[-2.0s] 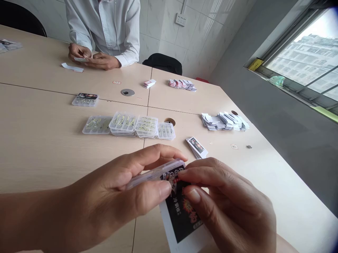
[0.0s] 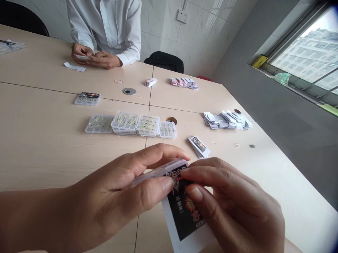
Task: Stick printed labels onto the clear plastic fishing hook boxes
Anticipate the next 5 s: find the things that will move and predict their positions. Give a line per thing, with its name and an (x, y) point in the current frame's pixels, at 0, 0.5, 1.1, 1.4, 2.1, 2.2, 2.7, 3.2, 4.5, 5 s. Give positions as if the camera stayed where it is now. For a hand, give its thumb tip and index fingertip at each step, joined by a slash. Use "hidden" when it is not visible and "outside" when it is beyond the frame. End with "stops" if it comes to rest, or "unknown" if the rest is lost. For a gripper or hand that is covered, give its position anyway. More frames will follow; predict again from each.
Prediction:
clear plastic fishing hook box: (157, 174) (158, 173) (159, 173) (158, 173) (158, 173) (159, 173) (159, 173) (158, 172) (158, 184) (156, 194)
white label backing paper: (188, 232) (189, 232) (188, 231) (188, 231) (188, 232) (188, 232) (188, 233) (188, 234) (199, 240) (195, 229)
left hand: (180, 180)/(213, 170) (180, 179)/(210, 167) (177, 178)/(207, 169) (178, 180)/(206, 166) (178, 179)/(206, 163) (175, 177)/(202, 163) (181, 178)/(209, 164) (173, 178)/(197, 163) (175, 186)/(191, 172) (180, 178)/(192, 181)
right hand: (184, 188)/(178, 182) (184, 187)/(176, 180) (184, 184)/(178, 178) (182, 187)/(177, 181) (183, 183)/(176, 176) (182, 182)/(175, 174) (186, 184)/(180, 177) (186, 183)/(180, 173) (184, 183)/(187, 173) (181, 182)/(184, 178)

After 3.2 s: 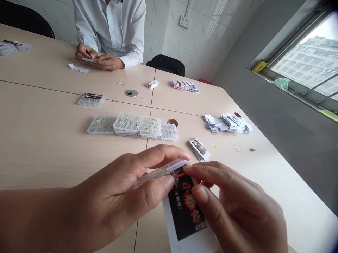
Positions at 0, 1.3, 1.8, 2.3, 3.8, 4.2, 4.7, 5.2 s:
clear plastic fishing hook box: (161, 173) (161, 184) (159, 195) (160, 194) (163, 184) (164, 182) stops
black printed label: (187, 202) (191, 205) (184, 201) (182, 203) (174, 200) (172, 201) stops
white label backing paper: (190, 235) (201, 240) (196, 230) (195, 231) (179, 231) (177, 230) stops
left hand: (175, 179)/(199, 165) (178, 187)/(193, 174) (182, 179)/(193, 182) (179, 179)/(202, 174) (184, 184)/(207, 177) (185, 186)/(207, 179) (182, 187)/(203, 175) (183, 193)/(203, 176)
right hand: (188, 184)/(182, 175) (186, 185)/(189, 174) (182, 183)/(186, 179) (179, 184)/(184, 183) (187, 182)/(190, 189) (190, 182)/(195, 194) stops

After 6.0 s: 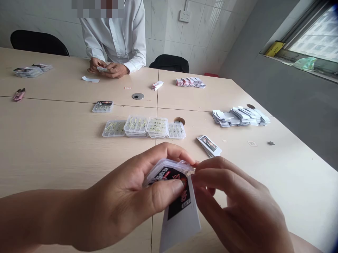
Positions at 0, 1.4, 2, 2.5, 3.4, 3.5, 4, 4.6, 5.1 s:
clear plastic fishing hook box: (167, 175) (164, 173) (162, 170) (163, 175) (161, 177) (160, 178) (156, 182) stops
black printed label: (175, 188) (166, 180) (163, 176) (169, 184) (166, 185) (165, 186) (166, 186) (171, 187) (173, 185)
white label backing paper: (181, 216) (176, 201) (181, 189) (186, 210) (185, 207) (185, 207) (186, 198) (187, 191) (190, 183)
left hand: (182, 181)/(197, 171) (175, 177)/(192, 172) (180, 173)/(194, 168) (182, 192)/(196, 172) (175, 194)/(191, 174) (174, 192)/(190, 172) (176, 190)/(194, 176) (174, 189)/(194, 175) (173, 190)/(196, 174)
right hand: (198, 180)/(189, 190) (202, 177)/(190, 188) (202, 180)/(193, 191) (204, 173)/(205, 185) (207, 174)/(208, 186) (207, 173)/(208, 185) (206, 170)/(201, 178) (209, 169)/(205, 178) (206, 166)/(204, 173)

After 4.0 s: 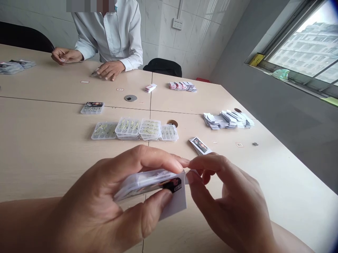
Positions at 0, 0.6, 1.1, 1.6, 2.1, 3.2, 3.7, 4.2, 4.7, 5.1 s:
clear plastic fishing hook box: (148, 183) (147, 185) (146, 183) (145, 178) (140, 171) (149, 175) (157, 180) (158, 182) (159, 188) (159, 191)
black printed label: (157, 187) (162, 187) (164, 185) (145, 184) (148, 153) (157, 159) (164, 163) (166, 168) (168, 172) (169, 177)
white label backing paper: (177, 198) (179, 191) (181, 183) (181, 173) hidden hidden hidden hidden hidden hidden
left hand: (168, 190)/(184, 175) (165, 190)/(184, 174) (164, 191)/(185, 173) (161, 188)/(176, 169) (143, 129)/(167, 134) (150, 131)/(171, 140) (154, 131)/(183, 138) (159, 135)/(188, 144) (160, 135)/(190, 152) (159, 137)/(188, 160)
right hand: (196, 170)/(191, 178) (199, 169)/(195, 177) (196, 166)/(194, 173) (196, 170)/(190, 172) (194, 155)/(181, 152) (168, 248)/(176, 181) outside/(156, 178) outside/(150, 181) outside/(158, 187) (169, 229)/(172, 162)

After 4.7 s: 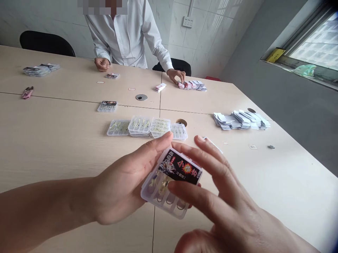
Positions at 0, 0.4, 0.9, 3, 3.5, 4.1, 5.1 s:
clear plastic fishing hook box: (172, 183) (172, 185) (170, 181) (123, 109) stops
black printed label: (180, 168) (182, 173) (178, 167) (124, 106) stops
white label backing paper: hidden hidden hidden (175, 163) (175, 163) (167, 160) (157, 170)
left hand: (175, 131)/(204, 150) (174, 134)/(202, 157) (171, 131)/(199, 148) (123, 105)/(124, 104) (118, 107)/(116, 104) (116, 107)/(114, 104) unknown
right hand: (172, 252)/(172, 181) (183, 220)/(185, 158) (174, 243)/(181, 184) (173, 179)/(170, 150) (172, 182)/(165, 163) (162, 175)/(157, 165) (160, 180)/(160, 175)

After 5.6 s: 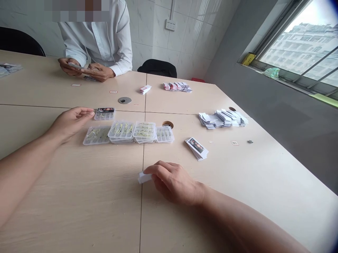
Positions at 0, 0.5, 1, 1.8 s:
right hand: (146, 184)/(143, 175) (147, 181)/(145, 173) (146, 185)/(142, 174) (143, 194)/(138, 178)

